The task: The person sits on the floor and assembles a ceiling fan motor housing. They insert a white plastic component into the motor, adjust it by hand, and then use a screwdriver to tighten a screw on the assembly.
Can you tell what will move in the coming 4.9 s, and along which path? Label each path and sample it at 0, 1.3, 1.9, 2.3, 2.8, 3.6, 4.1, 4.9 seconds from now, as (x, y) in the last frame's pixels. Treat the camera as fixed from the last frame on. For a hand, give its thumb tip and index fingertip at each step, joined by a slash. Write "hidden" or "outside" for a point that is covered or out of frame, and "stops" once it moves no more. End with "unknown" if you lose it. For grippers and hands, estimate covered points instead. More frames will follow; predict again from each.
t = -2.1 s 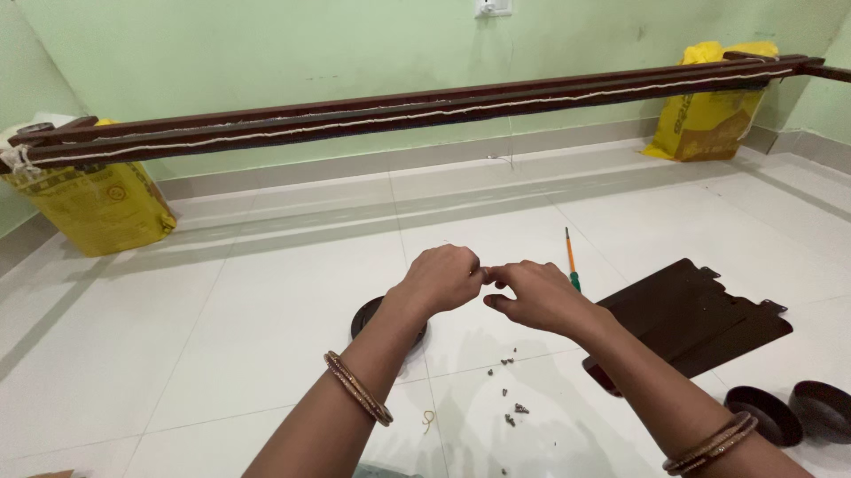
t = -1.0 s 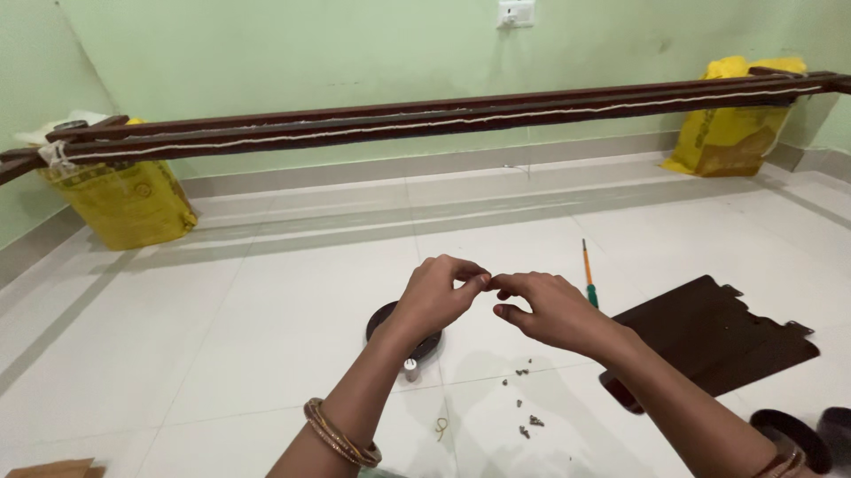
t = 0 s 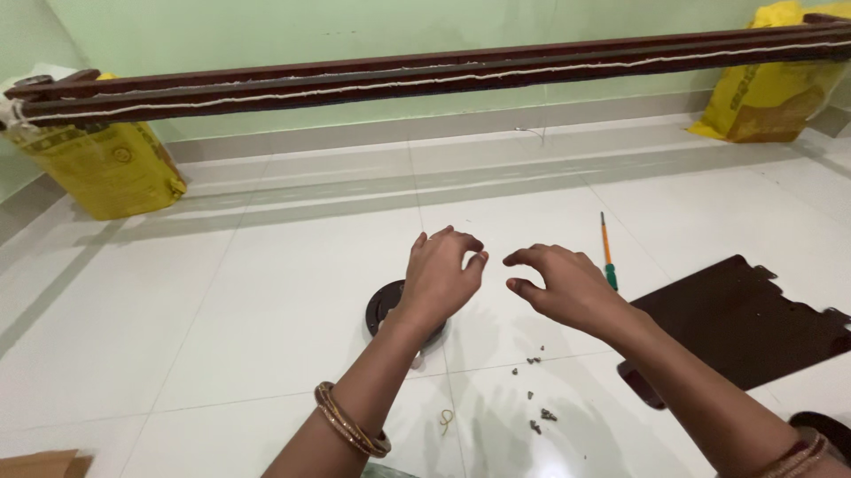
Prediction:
dark round fan motor housing: (394, 313) (394, 313) (403, 321) (422, 327) (469, 348) (480, 369) (478, 370) (475, 354)
white cylindrical capacitor: (418, 360) (418, 360) (410, 364) (419, 371) (426, 377) (433, 392) (431, 391) (427, 386)
white plastic clip bracket: hidden (396, 362) (402, 374) (421, 377) (459, 384) (464, 399) (459, 392) (459, 362)
left hand: (482, 254)/(480, 250) (364, 367)/(360, 359) (375, 363)/(371, 359) (391, 361)/(387, 354) (428, 364)/(430, 355) (437, 384)/(442, 373) (429, 384)/(428, 375) (434, 423)/(428, 400)
right hand: (510, 285)/(509, 267) (468, 315)/(479, 320) (459, 339)/(458, 337) (480, 352)/(480, 346) (529, 373)/(529, 366) (536, 385)/(536, 379) (527, 383)/(533, 372) (529, 407)/(529, 396)

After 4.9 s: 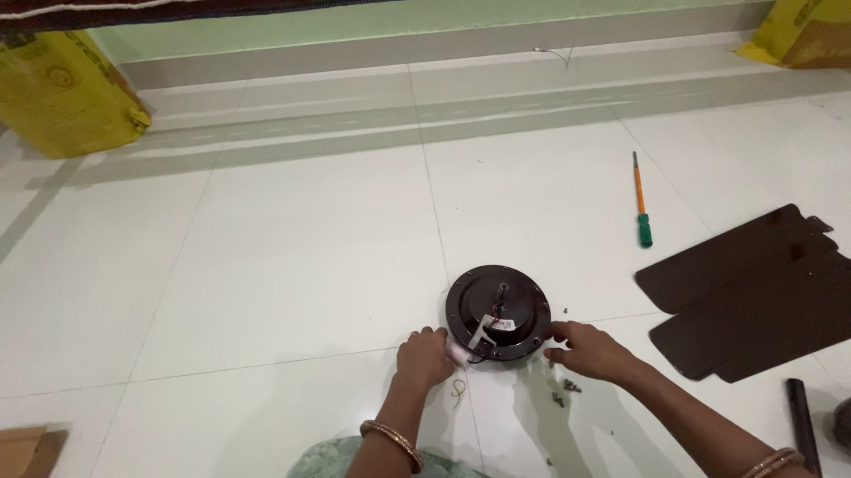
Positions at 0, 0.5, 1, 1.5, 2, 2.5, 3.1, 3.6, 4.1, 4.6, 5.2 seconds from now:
white cylindrical capacitor: (456, 352) (461, 352) (468, 375) (504, 372) (510, 371) (460, 313) (440, 281) (441, 288) (437, 293) (435, 289) (446, 268)
white plastic clip bracket: (481, 332) (481, 332) (481, 332) (481, 332) (508, 314) (515, 287) (506, 276) (503, 279) (503, 279) stops
left hand: (449, 366)/(442, 343) (453, 366)/(448, 342) (457, 393)/(441, 374) (500, 393)/(479, 382) (503, 391)/(481, 383) (452, 309)/(443, 306) (432, 266)/(429, 274) (438, 271)/(434, 274) (443, 283)/(436, 279) (443, 277)/(435, 276) (461, 260)/(447, 256)
right hand: (546, 353)/(545, 340) (527, 346)/(524, 334) (530, 349)/(530, 338) (512, 354)/(514, 340) (516, 342)/(503, 316) (520, 283)/(520, 290) (514, 270)/(512, 284) (511, 269)/(509, 282) (513, 269)/(508, 274) (513, 269)/(505, 269) (523, 269)/(514, 274)

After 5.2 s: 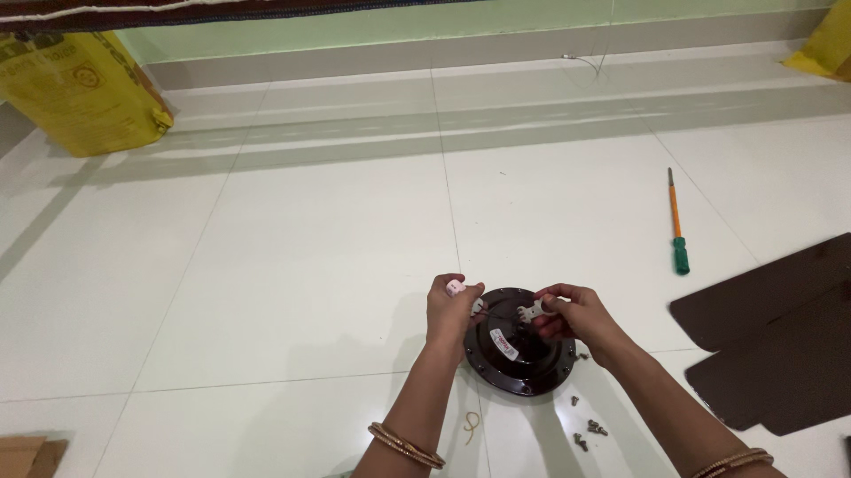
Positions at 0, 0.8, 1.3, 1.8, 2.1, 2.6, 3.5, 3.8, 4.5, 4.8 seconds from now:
white cylindrical capacitor: (464, 295) (451, 330) (466, 366) (471, 374) (471, 389) (469, 414) (478, 421) (480, 423) (527, 438) (544, 427)
white plastic clip bracket: (533, 311) (528, 344) (531, 350) (532, 353) (531, 355) (530, 358) (532, 359) (535, 359) (536, 349) (541, 335)
left hand: (481, 286)/(465, 279) (467, 324)/(453, 317) (477, 360)/(468, 351) (479, 369)/(471, 359) (470, 379)/(464, 377) (477, 404)/(469, 403) (509, 339)/(528, 324) (510, 341)/(517, 325) (522, 370)/(518, 333) (511, 358)/(521, 335)
right hand: (547, 297)/(536, 301) (533, 350)/(532, 342) (538, 355)/(539, 348) (548, 364)/(544, 347) (553, 370)/(539, 349) (552, 368)/(540, 349) (549, 365)/(537, 349) (550, 364)/(538, 348) (544, 353)/(539, 349) (548, 341)/(541, 338)

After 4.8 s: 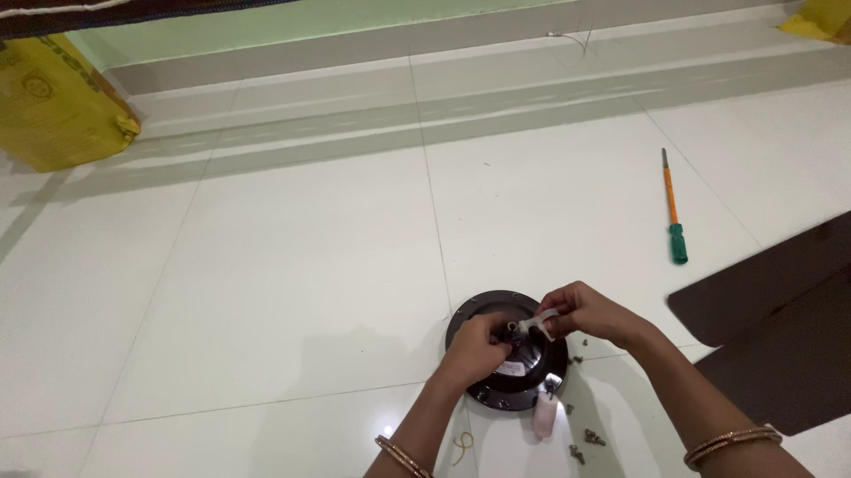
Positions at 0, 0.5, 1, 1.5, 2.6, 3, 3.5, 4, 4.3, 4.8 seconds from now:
white cylindrical capacitor: (544, 416) (560, 411) (539, 415) (511, 417) (486, 422) (486, 422) (486, 422) (486, 422) (486, 422) hidden
white plastic clip bracket: (537, 321) (534, 321) (535, 323) (530, 337) (522, 347) (516, 350) (515, 347) (512, 346) (511, 344) (504, 346)
left hand: (507, 346)/(517, 322) (500, 352)/(516, 320) (498, 331)/(507, 321) (519, 344)/(504, 323) (510, 332)/(495, 331) (506, 333)/(503, 321) (504, 334)/(504, 326) (494, 345)/(501, 325) (501, 349)/(500, 323) (487, 335)/(488, 331)
right hand: (544, 327)/(538, 324) (542, 326)/(530, 322) (544, 330)/(533, 323) (538, 343)/(533, 338) (526, 352)/(521, 346) (520, 353)/(517, 350) (519, 350)/(516, 345) (518, 348)/(514, 345) (519, 350)/(516, 342) (503, 348)/(502, 344)

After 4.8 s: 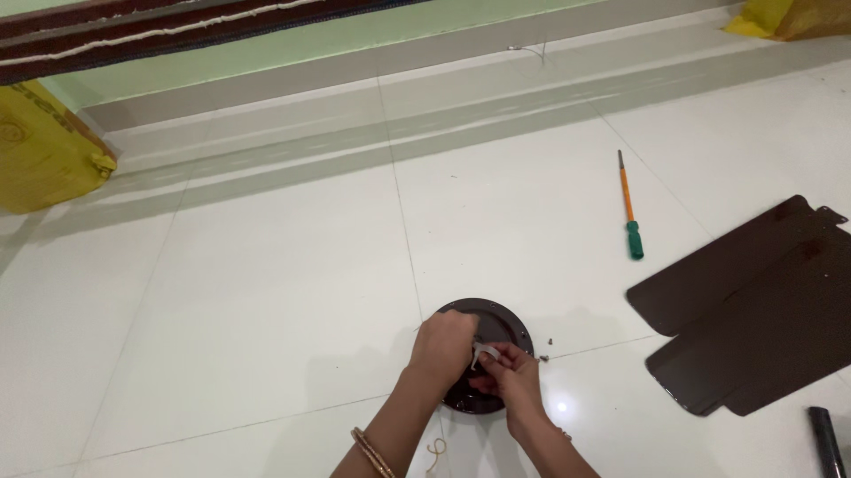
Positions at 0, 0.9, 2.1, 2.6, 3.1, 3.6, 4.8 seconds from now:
small metal screw: (549, 341) (548, 344) (551, 345) (558, 339) (495, 338) (502, 349) hidden
left hand: (464, 342)/(465, 338) (459, 341)/(466, 337) (471, 346)/(469, 341) (470, 347)/(476, 331) (476, 350)/(479, 325) (476, 347)/(477, 327) (474, 333)/(469, 333)
right hand: (482, 354)/(483, 350) (550, 350)/(552, 350) (551, 345)/(558, 346) (555, 341)/(559, 341) (500, 342)/(492, 337) (513, 347)/(503, 352) (502, 355)/(506, 351)

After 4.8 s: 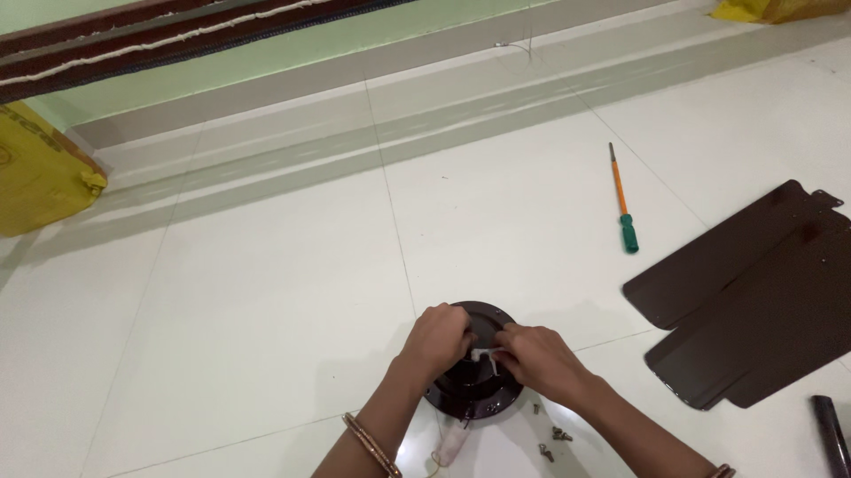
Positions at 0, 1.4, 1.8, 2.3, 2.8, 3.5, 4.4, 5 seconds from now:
white cylindrical capacitor: (451, 442) (462, 457) (462, 448) (461, 442) (472, 447) (520, 440) (469, 466) (412, 452)
white plastic clip bracket: (487, 356) (483, 365) (486, 363) (482, 359) (484, 360) (490, 352) (475, 374) (464, 389)
left hand: (468, 336)/(463, 336) (473, 350)/(473, 346) (476, 349)/(468, 343) (466, 349)/(467, 332) (464, 350)/(468, 338) (484, 343)/(464, 359) (469, 358)/(471, 347) (457, 372)/(469, 364)
right hand: (497, 357)/(501, 353) (493, 366)/(499, 359) (493, 369)/(503, 361) (495, 369)/(502, 362) (496, 363)/(502, 356) (499, 351)/(501, 344) (486, 380)/(495, 373) (470, 399)/(493, 404)

